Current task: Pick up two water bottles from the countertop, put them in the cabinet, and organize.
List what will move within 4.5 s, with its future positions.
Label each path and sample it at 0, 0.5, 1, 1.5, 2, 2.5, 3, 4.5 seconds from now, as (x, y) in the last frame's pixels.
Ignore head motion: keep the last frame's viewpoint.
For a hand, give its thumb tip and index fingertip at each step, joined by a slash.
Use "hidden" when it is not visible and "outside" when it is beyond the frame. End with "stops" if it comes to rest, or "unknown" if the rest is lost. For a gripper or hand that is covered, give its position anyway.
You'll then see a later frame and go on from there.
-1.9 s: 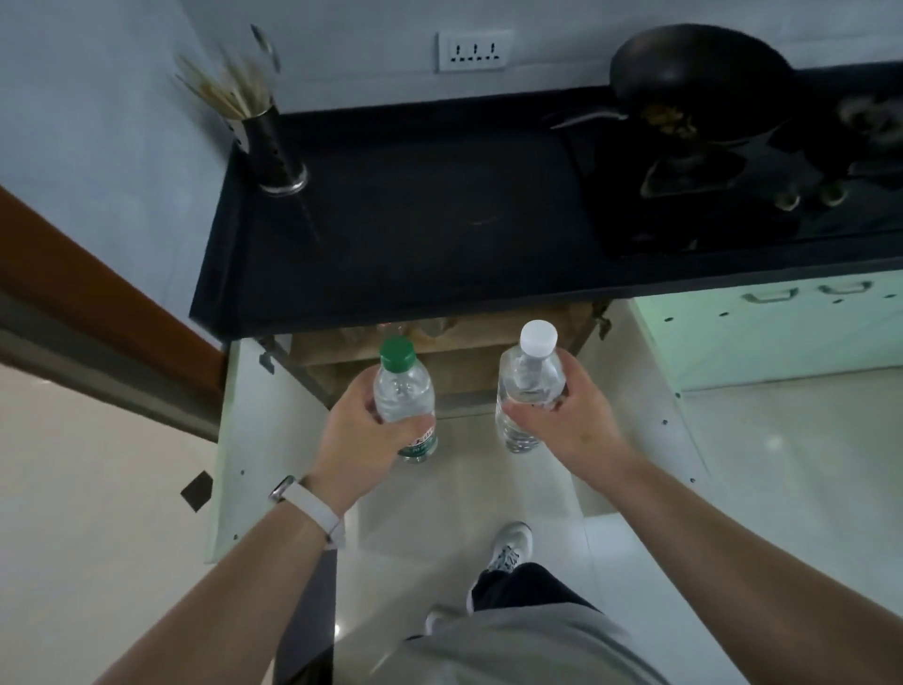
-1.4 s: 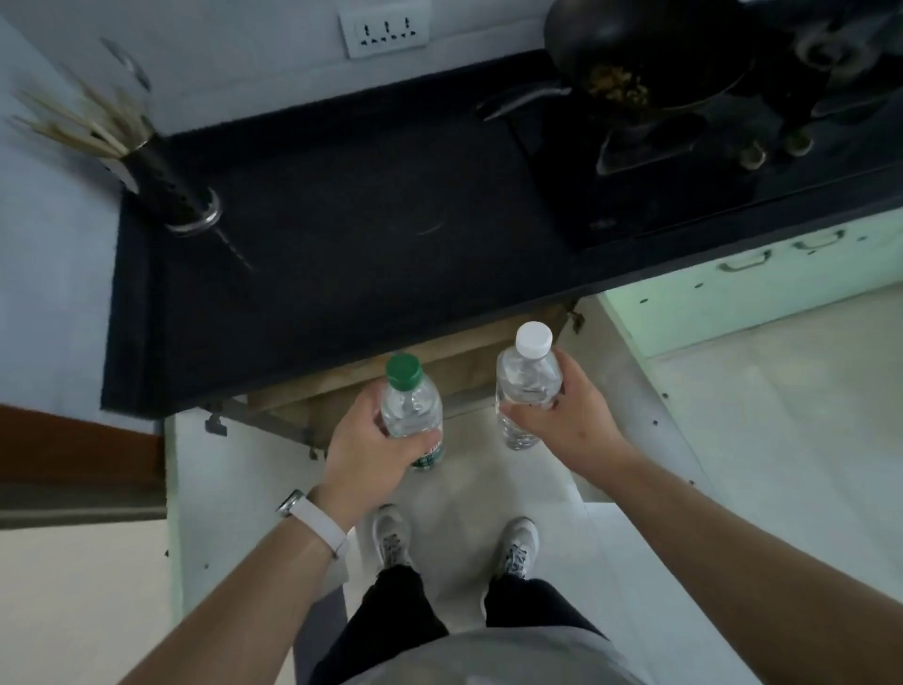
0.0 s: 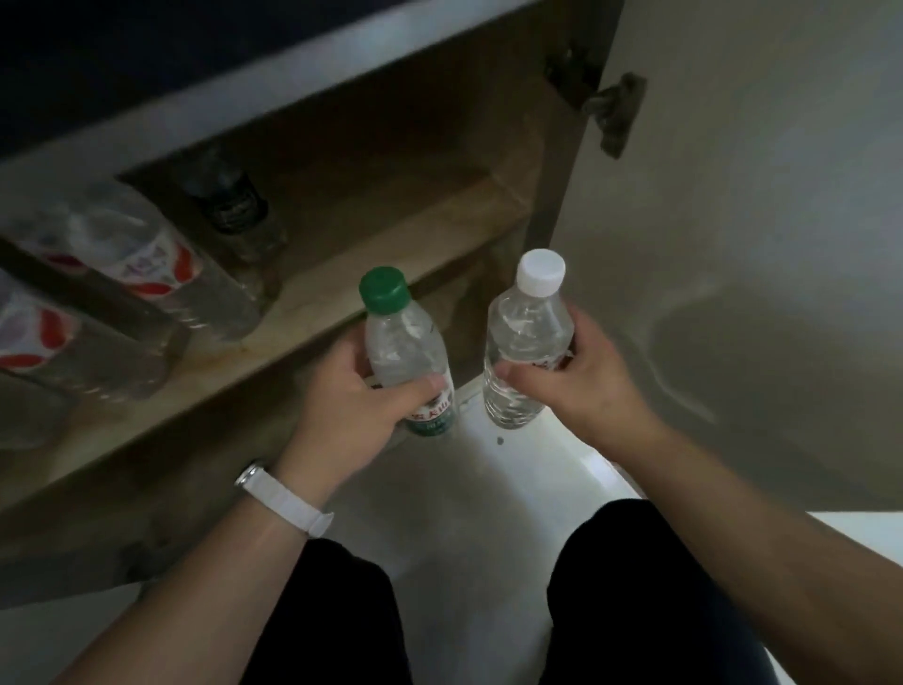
green-capped water bottle: (409, 356) (410, 298) (372, 175) (368, 166) (372, 152) (378, 114) (381, 124) (384, 126)
red-label water bottle: (525, 342) (509, 282) (476, 157) (450, 138) (450, 123) (445, 84) (443, 95) (442, 103)
dark-label water bottle: (230, 205) (230, 205) (230, 205) (230, 205) (230, 205) (230, 205) (230, 205) (245, 165)
red-label water bottle: (158, 268) (158, 268) (158, 268) (158, 268) (158, 268) (158, 268) (158, 268) (145, 223)
left hand: (443, 381)/(411, 330) (435, 313)/(406, 260) (403, 167)/(372, 116) (395, 158)/(361, 114) (407, 224)/(361, 169) (411, 182)/(368, 137) (404, 192)/(372, 151) (233, 265)/(150, 248)
right hand: (501, 373)/(524, 312) (483, 302)/(501, 249) (445, 158)/(468, 113) (418, 143)/(441, 100) (423, 209)/(451, 162) (424, 170)/(453, 127) (431, 175)/(470, 123) (249, 236)/(281, 177)

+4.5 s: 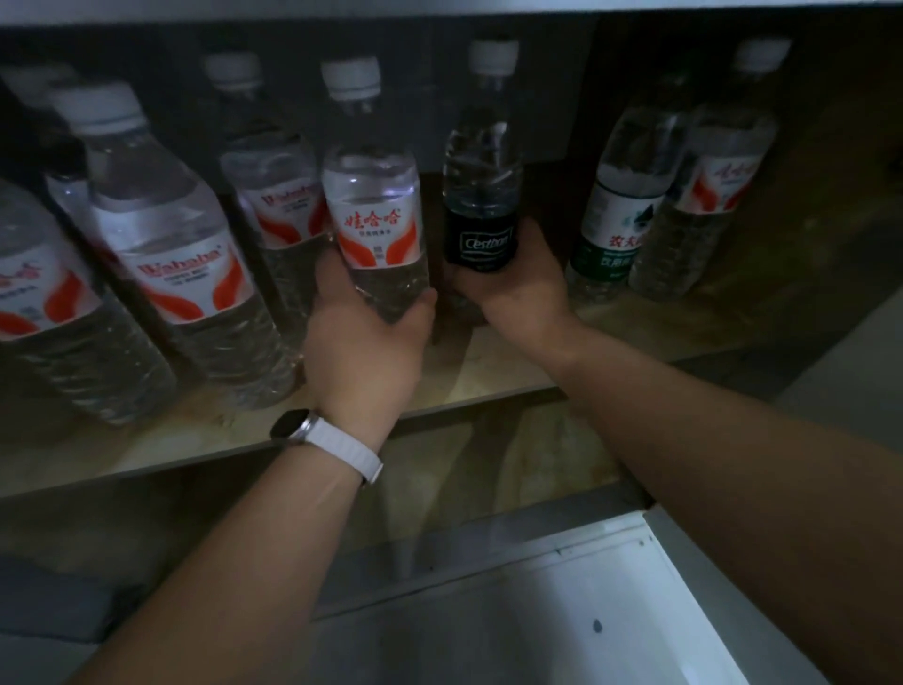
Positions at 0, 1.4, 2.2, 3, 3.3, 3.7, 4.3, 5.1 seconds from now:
dark-label water bottle: (483, 191) (546, 192) (547, 207) stops
red-label water bottle: (374, 209) (454, 199) (463, 203) stops
red-label water bottle: (181, 261) (181, 261) (175, 260) (244, 227) (250, 207) (261, 205) (258, 215) (258, 215)
red-label water bottle: (275, 205) (275, 205) (275, 205) (342, 204) (357, 198) (359, 199) stops
red-label water bottle: (59, 311) (59, 311) (59, 311) (59, 311) (59, 311) (59, 311) (59, 311) outside
red-label water bottle: (71, 184) (71, 184) (71, 184) (71, 184) (71, 184) (71, 184) (71, 184) (105, 226)
left hand: (426, 287)/(351, 244) (491, 271)/(438, 221) (262, 339)/(134, 269) (313, 297)/(201, 233) (313, 262)/(229, 215) (322, 269)/(231, 219) (164, 396)/(93, 347) (93, 320)/outside
right hand: (442, 268)/(494, 223) (521, 261)/(563, 204) (303, 299)/(353, 226) (311, 283)/(362, 250) (326, 269)/(373, 240) (333, 274)/(379, 235) (274, 334)/(295, 278) (113, 311)/(183, 247)

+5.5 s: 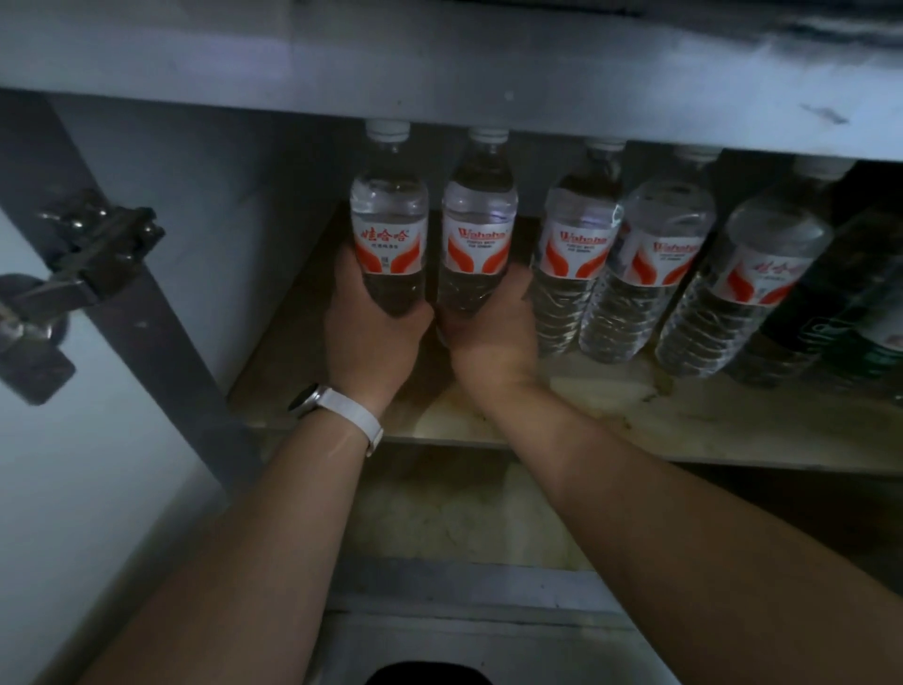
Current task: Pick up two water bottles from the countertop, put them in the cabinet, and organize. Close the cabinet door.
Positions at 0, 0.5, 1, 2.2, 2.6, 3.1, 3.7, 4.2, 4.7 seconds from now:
red-label water bottle: (389, 230) (383, 230) (408, 234) hidden hidden hidden hidden hidden hidden
red-label water bottle: (477, 233) (480, 233) (495, 239) hidden hidden hidden hidden hidden hidden
pale green cabinet door: (78, 494) (78, 494) (78, 494) (78, 494) (78, 494) outside (83, 680) (238, 602) (285, 573)
left hand: (429, 295)/(371, 242) (425, 289)/(376, 242) (476, 395)/(456, 336) unknown
right hand: (430, 293)/(478, 273) (430, 307)/(490, 264) (576, 396)/(572, 352) unknown

